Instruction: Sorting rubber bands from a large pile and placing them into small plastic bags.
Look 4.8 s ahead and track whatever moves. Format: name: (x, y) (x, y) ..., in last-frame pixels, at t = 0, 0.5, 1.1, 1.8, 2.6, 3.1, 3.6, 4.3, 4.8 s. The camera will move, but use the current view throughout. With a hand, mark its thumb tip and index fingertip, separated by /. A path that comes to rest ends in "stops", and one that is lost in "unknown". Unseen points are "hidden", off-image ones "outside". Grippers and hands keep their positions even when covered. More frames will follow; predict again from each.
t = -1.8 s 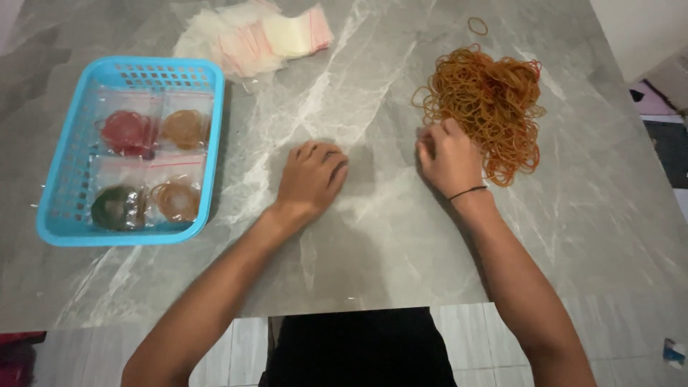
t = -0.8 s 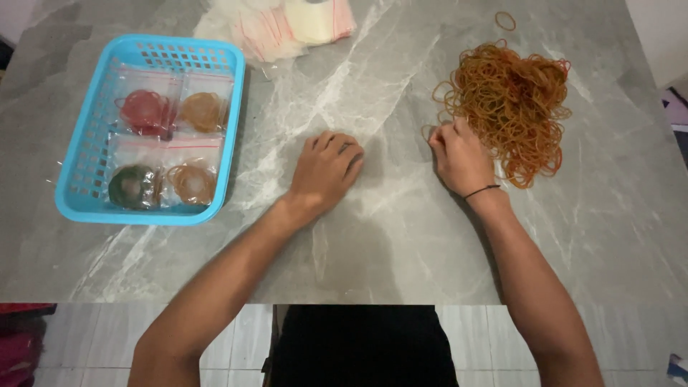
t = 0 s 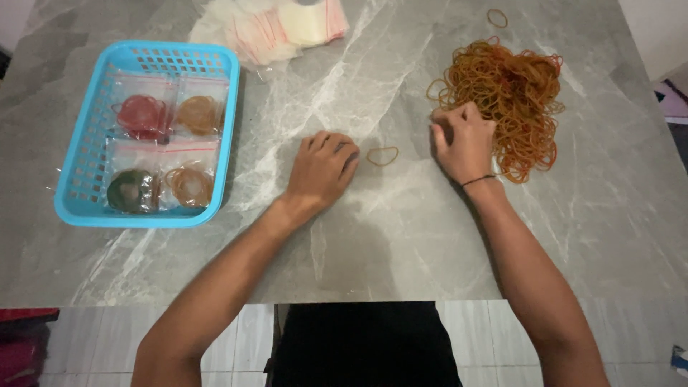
brown rubber band: (440, 115) (428, 121) (375, 162) (376, 161) (376, 161) hidden hidden hidden hidden
brown rubber band: hidden hidden hidden hidden (421, 119) (378, 157) hidden hidden hidden
left hand: (357, 158)/(355, 154) (356, 158)/(355, 154) (352, 151)/(352, 149) (351, 153)/(353, 151) (352, 155)/(354, 153) (358, 160)/(357, 150) (370, 168)/(366, 150) (367, 167)/(356, 150) (355, 154)/(353, 144)
right hand: (435, 128)/(438, 122) (431, 126)/(433, 127) (383, 164)/(382, 162) (446, 114)/(452, 111) (425, 121)/(425, 122) (393, 154)/(388, 150) (400, 155)/(386, 149) (397, 155)/(384, 147) (439, 88)/(436, 93)

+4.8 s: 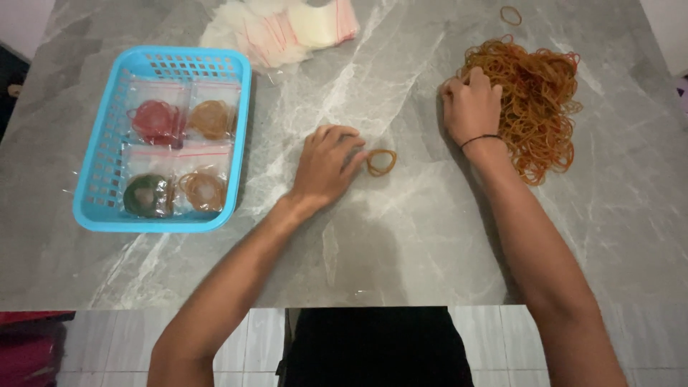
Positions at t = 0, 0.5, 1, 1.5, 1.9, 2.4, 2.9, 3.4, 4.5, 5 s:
brown rubber band: (449, 87) (399, 128) (384, 156) hidden hidden hidden hidden hidden hidden hidden
brown rubber band: hidden hidden hidden hidden hidden (460, 146) (380, 156) hidden hidden hidden
left hand: (366, 155)/(364, 146) (365, 150)/(362, 147) (374, 161)/(367, 147) (379, 173)/(367, 147) (376, 162)/(366, 145) (372, 159)/(365, 146) (365, 155)/(365, 147) (380, 177)/(370, 148) stops
right hand: (451, 88)/(447, 92) (400, 138)/(403, 140) (408, 147)/(400, 148) (415, 151)/(412, 147) (486, 166)/(497, 170) (471, 149)/(476, 146) (399, 155)/(406, 152) (405, 152)/(398, 147) (446, 163)/(454, 160) (385, 161)/(386, 161)

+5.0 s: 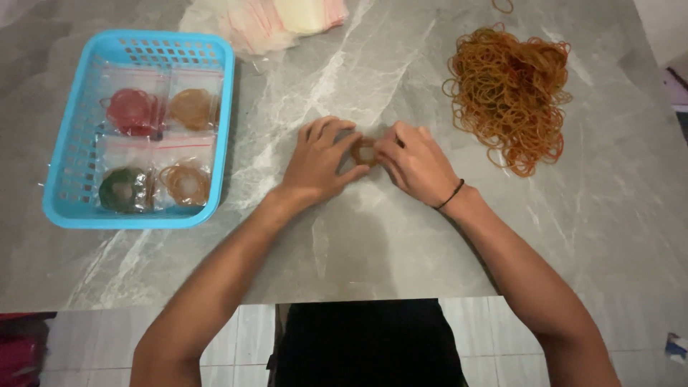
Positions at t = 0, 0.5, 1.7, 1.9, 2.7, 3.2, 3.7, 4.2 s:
right hand: (377, 153)/(378, 153) (392, 144)/(387, 142) (467, 130)/(468, 124) (461, 128)/(465, 128) (385, 150)/(385, 148) (393, 145)/(387, 145) (392, 154)/(382, 149) (437, 130)/(443, 125)

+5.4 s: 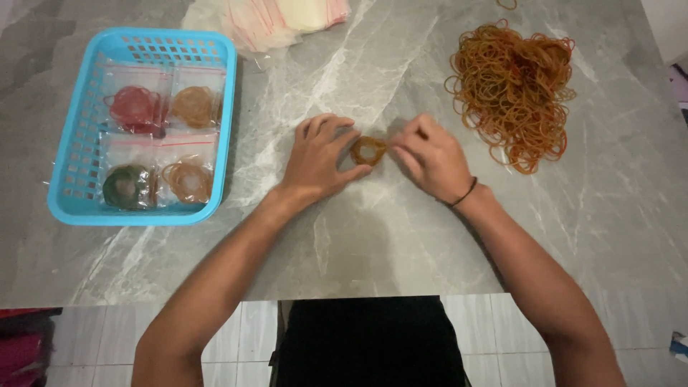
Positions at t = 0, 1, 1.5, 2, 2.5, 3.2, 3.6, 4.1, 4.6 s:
left hand: (369, 168)/(356, 136) (371, 167)/(359, 137) (370, 166)/(359, 137) (372, 169)/(358, 136) (374, 170)/(358, 137) (373, 169)/(359, 138) (370, 167)/(361, 137) (371, 165)/(358, 132) (323, 34)/(320, 20)
right hand: (395, 145)/(392, 144) (392, 152)/(383, 141) (389, 155)/(383, 141) (465, 126)/(473, 121) (482, 108)/(481, 107) (389, 146)/(387, 146) (385, 153)/(382, 141) (386, 152)/(385, 134) (404, 127)/(398, 128)

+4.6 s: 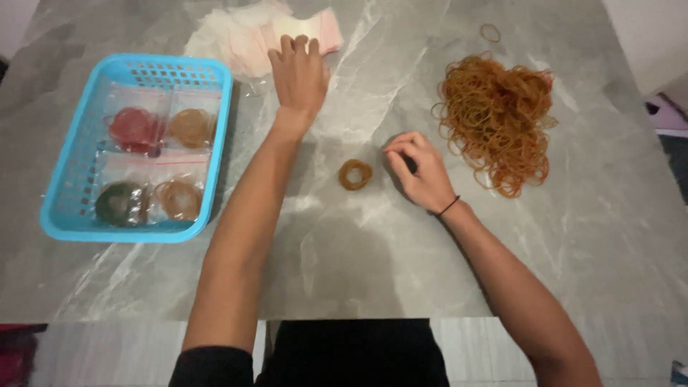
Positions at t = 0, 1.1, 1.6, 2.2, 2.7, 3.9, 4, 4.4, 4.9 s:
small clear zip bag: (304, 34) (359, 133) (358, 136) (355, 136) (354, 144) (357, 133) (358, 134) (363, 131) (357, 145)
left hand: (316, 63)/(314, 51) (362, 134)/(360, 135) (328, 121)/(330, 114) (354, 143)/(349, 139) (358, 152)/(353, 144) (338, 128)/(332, 115) (332, 122)/(329, 117) (316, 116)/(317, 108) (354, 156)/(355, 148)
right hand: (390, 153)/(385, 154) (369, 137)/(368, 128) (383, 134)/(380, 125) (369, 133)/(373, 125) (359, 143)/(360, 136) (368, 133)/(365, 134) (362, 139)/(361, 134) (371, 130)/(376, 127) (368, 137)/(364, 140)

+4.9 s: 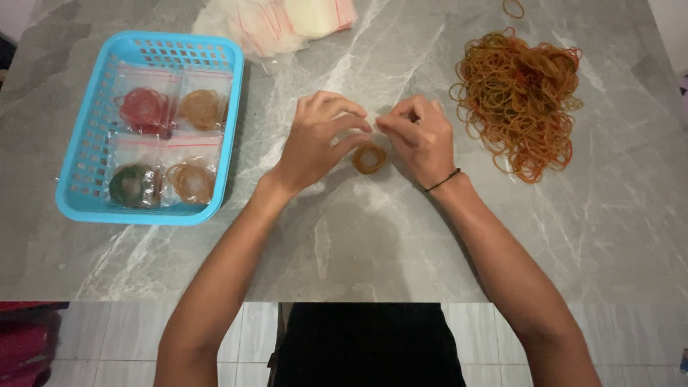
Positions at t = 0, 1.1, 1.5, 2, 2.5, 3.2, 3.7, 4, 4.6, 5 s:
small clear zip bag: (371, 126) (364, 132) (363, 130) (358, 131) (360, 130) (354, 124) stops
left hand: (368, 137)/(370, 128) (374, 159)/(372, 104) (379, 152)/(377, 101) (372, 147)/(375, 111) (373, 145)/(381, 111) (360, 137)/(366, 100) (356, 145)/(363, 113) stops
right hand: (383, 117)/(379, 120) (375, 130)/(377, 125) (360, 148)/(355, 139) (361, 147)/(353, 139) (367, 149)/(360, 137) (388, 131)/(376, 111) (379, 157)/(388, 157) (376, 156)/(384, 156) (406, 123)/(412, 132) (403, 134)/(409, 124)

